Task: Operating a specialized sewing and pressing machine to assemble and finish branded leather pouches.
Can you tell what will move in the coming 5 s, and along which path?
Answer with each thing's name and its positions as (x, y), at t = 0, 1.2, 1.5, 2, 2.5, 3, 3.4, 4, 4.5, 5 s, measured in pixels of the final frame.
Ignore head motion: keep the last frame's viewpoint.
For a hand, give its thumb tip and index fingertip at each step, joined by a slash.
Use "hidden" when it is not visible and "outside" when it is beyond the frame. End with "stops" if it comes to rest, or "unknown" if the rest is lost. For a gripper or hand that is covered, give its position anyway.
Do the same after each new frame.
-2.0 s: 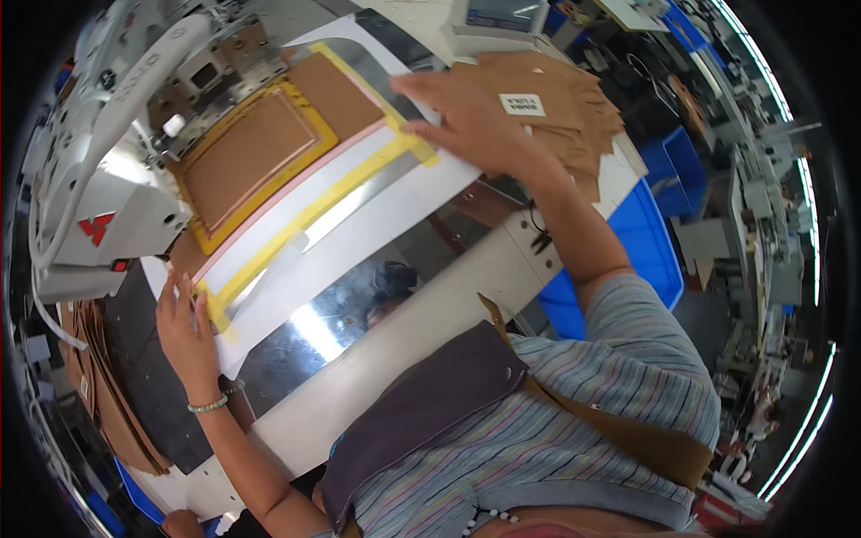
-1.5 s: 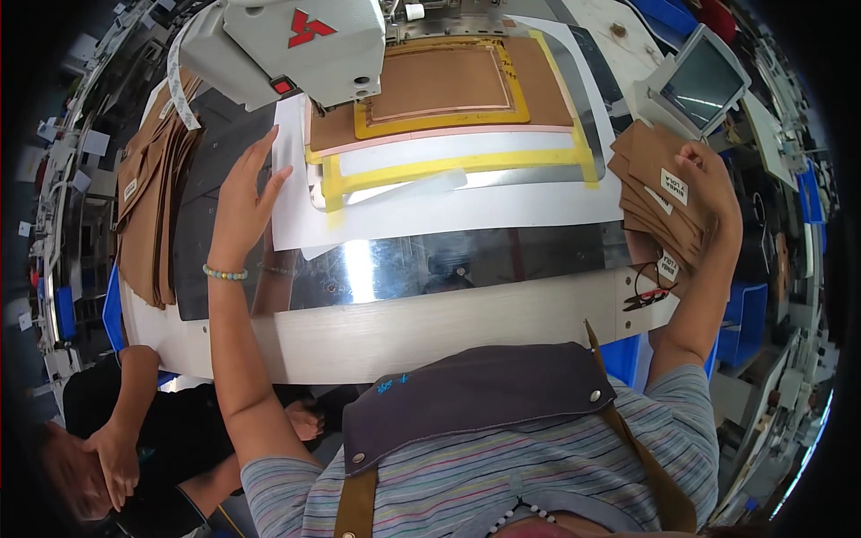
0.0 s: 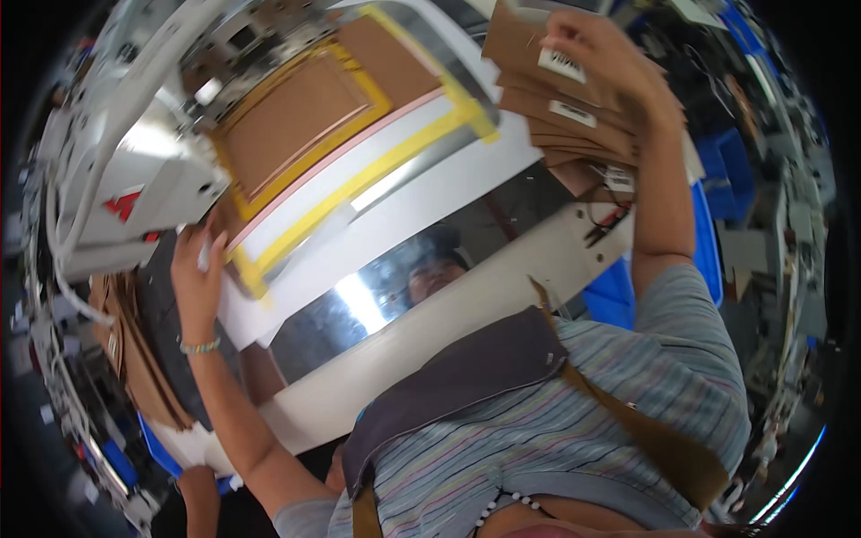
small brown pocket piece with white label: (552, 56) (283, 132) (287, 127) (294, 121) (291, 120) (287, 124) (283, 112) (294, 127) (308, 160) (321, 182)
left hand: (217, 239)/(209, 222) (237, 190)/(243, 161) (239, 184)/(244, 157) (193, 204)/(193, 191) (235, 174)/(237, 146) (230, 191)/(231, 148) (235, 178)/(232, 141) (225, 191)/(225, 163) (208, 211)/(207, 198) (223, 240)/(225, 220)
right hand: (544, 45)/(561, 48) (276, 136)/(272, 133) (276, 149)/(265, 144) (282, 174)/(255, 192) (279, 174)/(254, 190) (278, 167)/(254, 186) (278, 161)/(254, 182) (273, 145)/(252, 151) (284, 164)/(258, 177) (296, 181)/(279, 181)

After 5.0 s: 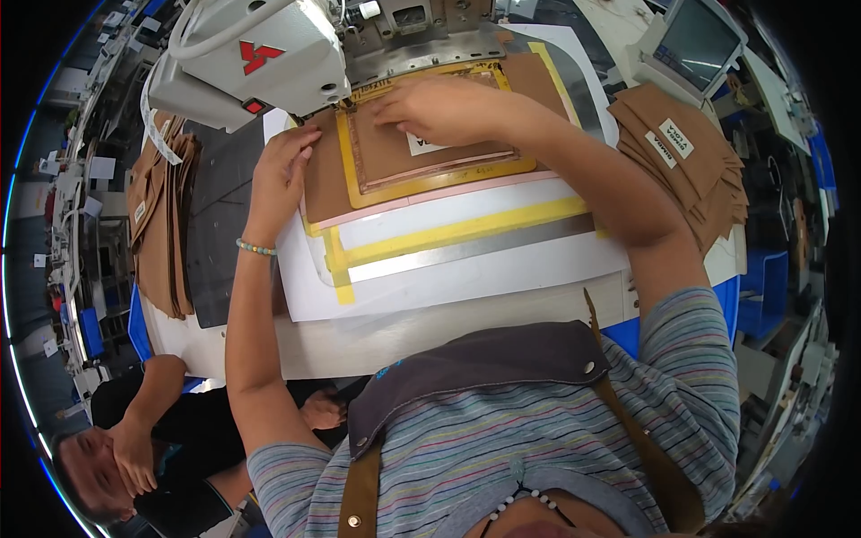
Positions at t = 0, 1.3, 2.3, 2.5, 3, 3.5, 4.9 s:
small brown pocket piece with white label: (428, 134) (425, 134) (379, 140) (363, 144) (335, 154) (318, 161) (313, 158)
large brown pouch panel: (433, 132) (406, 130) (366, 139) (351, 145) (327, 155) (311, 163) (314, 153)
left hand: (307, 150)/(316, 133) (393, 164)/(385, 126) (391, 158)/(391, 128) (387, 158)/(385, 128) (367, 158)/(369, 128) (333, 165)/(340, 133) (346, 187)/(361, 160)
right hand: (401, 126)/(384, 120) (506, 121)/(481, 95) (454, 127)/(429, 107) (441, 132)/(416, 113) (401, 141)/(390, 123) (401, 146)/(389, 125) (399, 194)/(372, 181)

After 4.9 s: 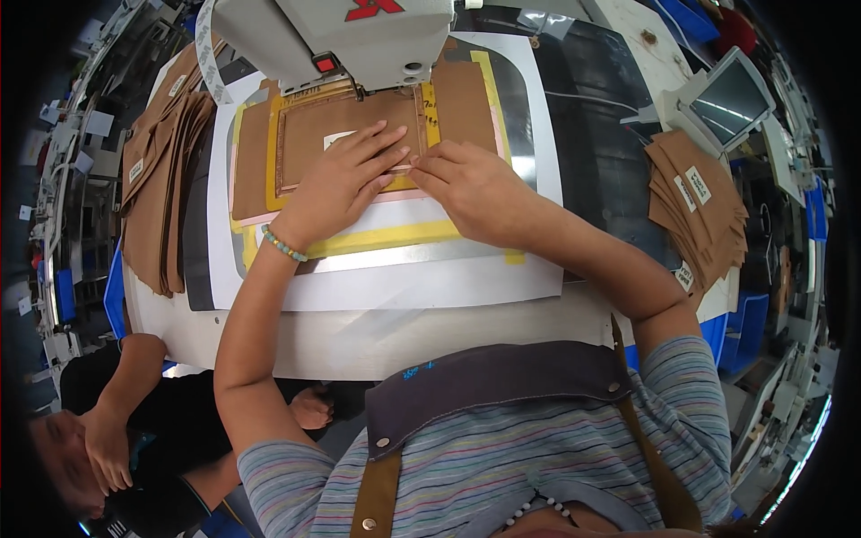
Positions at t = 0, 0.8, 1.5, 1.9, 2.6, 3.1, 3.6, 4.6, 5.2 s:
small brown pocket piece with white label: (350, 140) (346, 103) (348, 88) (343, 94) (343, 94) (469, 75) (406, 145) (368, 246) (348, 254)
large brown pouch panel: (361, 134) (361, 96) (363, 88) (356, 87) (356, 87) (471, 72) (412, 131) (358, 233) (355, 228)
left hand: (385, 178)/(405, 153) (379, 133)/(399, 113) (334, 114)/(354, 101) (254, 139)/(260, 119) (303, 146)/(308, 116) (354, 126)/(341, 103) (262, 202)/(253, 199) (273, 262)/(234, 245) (250, 248)/(247, 242)
right hand: (441, 195)/(417, 176) (432, 151)/(409, 129) (565, 438)/(516, 485) (540, 449)/(505, 451) (562, 140)/(541, 119) (600, 133)/(587, 120) (567, 174)/(559, 167) (414, 261)/(379, 198) (438, 155)/(443, 142)

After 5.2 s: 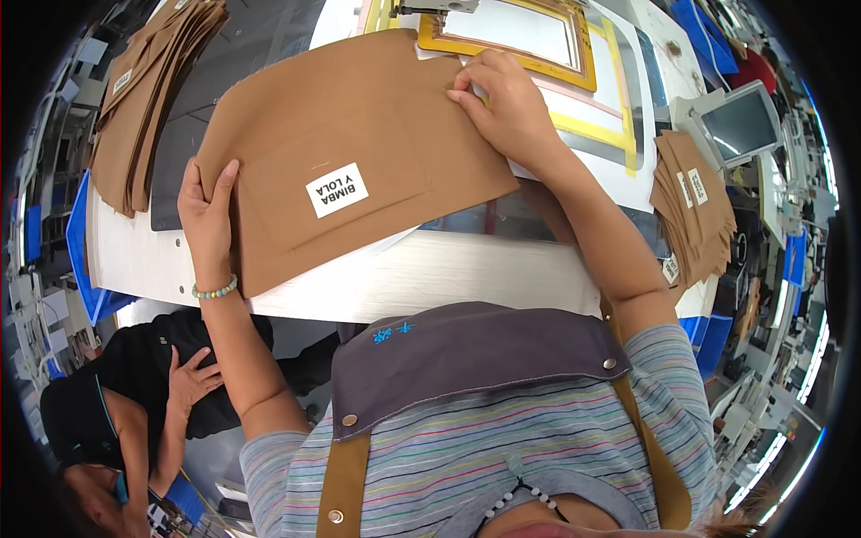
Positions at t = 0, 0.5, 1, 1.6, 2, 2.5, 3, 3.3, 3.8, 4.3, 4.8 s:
small brown pocket piece with white label: (336, 182) (327, 173) (329, 169) (336, 162) (338, 164) (342, 166) (270, 174) stops
large brown pouch panel: (350, 155) (341, 147) (344, 150) (341, 145) (342, 147) (343, 150) (289, 146) stops
left hand: (231, 161)/(227, 155) (214, 166)/(210, 150) (211, 165)/(212, 149) (209, 160)/(217, 143) (207, 159)/(215, 142) (186, 171)/(189, 155) (350, 399)/(346, 403) (331, 344)/(326, 342) (350, 271)/(343, 263) (450, 88)/(442, 79) (328, 318)/(339, 314)
right hand: (456, 94)/(463, 82) (459, 72)/(457, 78) (456, 72)/(459, 78) (463, 66)/(463, 74) (464, 65)/(461, 70) (462, 67)/(456, 69) (436, 158)/(418, 139) (383, 299)/(349, 275) (393, 271)/(369, 258) (397, 287)/(375, 271) (393, 279)/(382, 272)

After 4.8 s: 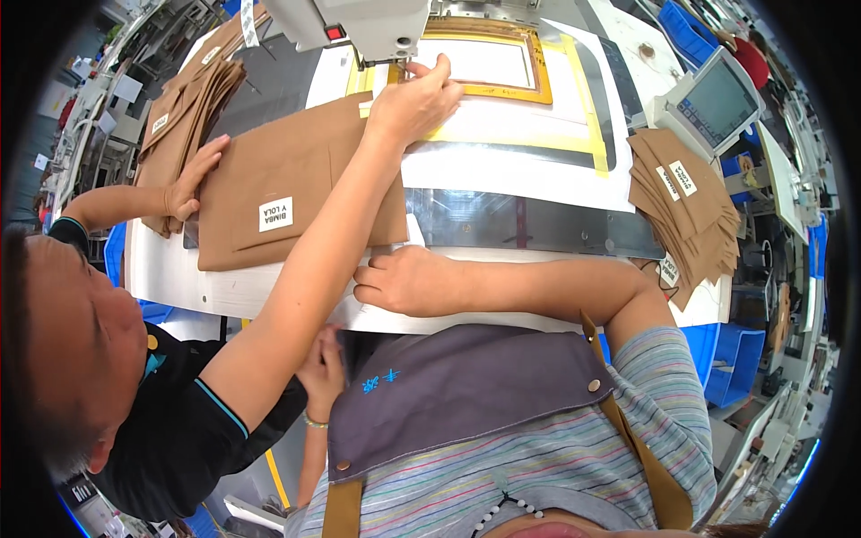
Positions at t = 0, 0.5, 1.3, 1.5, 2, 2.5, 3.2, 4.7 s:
translucent white plastic strip: (410, 235) (410, 235) (390, 280) (413, 146) (492, 139) (508, 114) (501, 131) hidden
left hand: (326, 330)/(338, 329) (422, 332)/(426, 324) (443, 309)/(452, 298) (450, 311)/(458, 298) (486, 348)/(507, 337) (529, 346)/(519, 322) outside/(542, 516) (272, 323)/(277, 322)
right hand: (383, 296)/(373, 290) (377, 298)/(369, 291) (423, 251)/(421, 245) (470, 134)/(452, 122) (492, 143)/(491, 128) (511, 118)/(488, 108) (526, 127)/(506, 120) (537, 138)/(521, 123)

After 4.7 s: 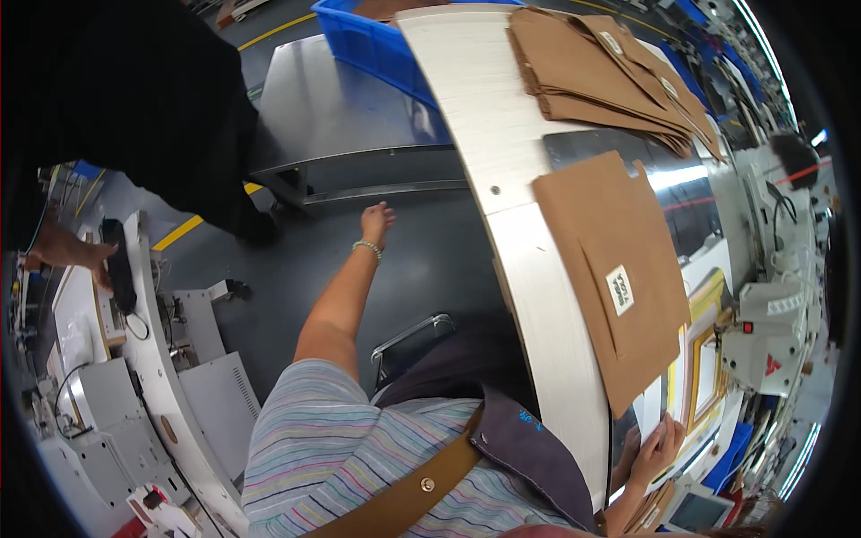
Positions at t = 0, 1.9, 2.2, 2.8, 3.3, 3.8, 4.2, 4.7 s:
blue plastic bin: (383, 40) (364, 66) (348, 100) (342, 200) stops
bunch of brown labeled pouch panels: (390, 8) (390, 8) (390, 8) (353, 192) (258, 149) (359, 197) (298, 171) hidden
left hand: (382, 202)/(384, 205) (365, 96)/(357, 76) (371, 159)/(357, 145) (300, 210)/(326, 173) (206, 73)/(205, 75) (345, 175)/(339, 168) (287, 140)/(284, 140) unknown
right hand: (661, 431)/(667, 415) (664, 406)/(676, 390) (665, 405)/(675, 391) (670, 406)/(680, 391) stops

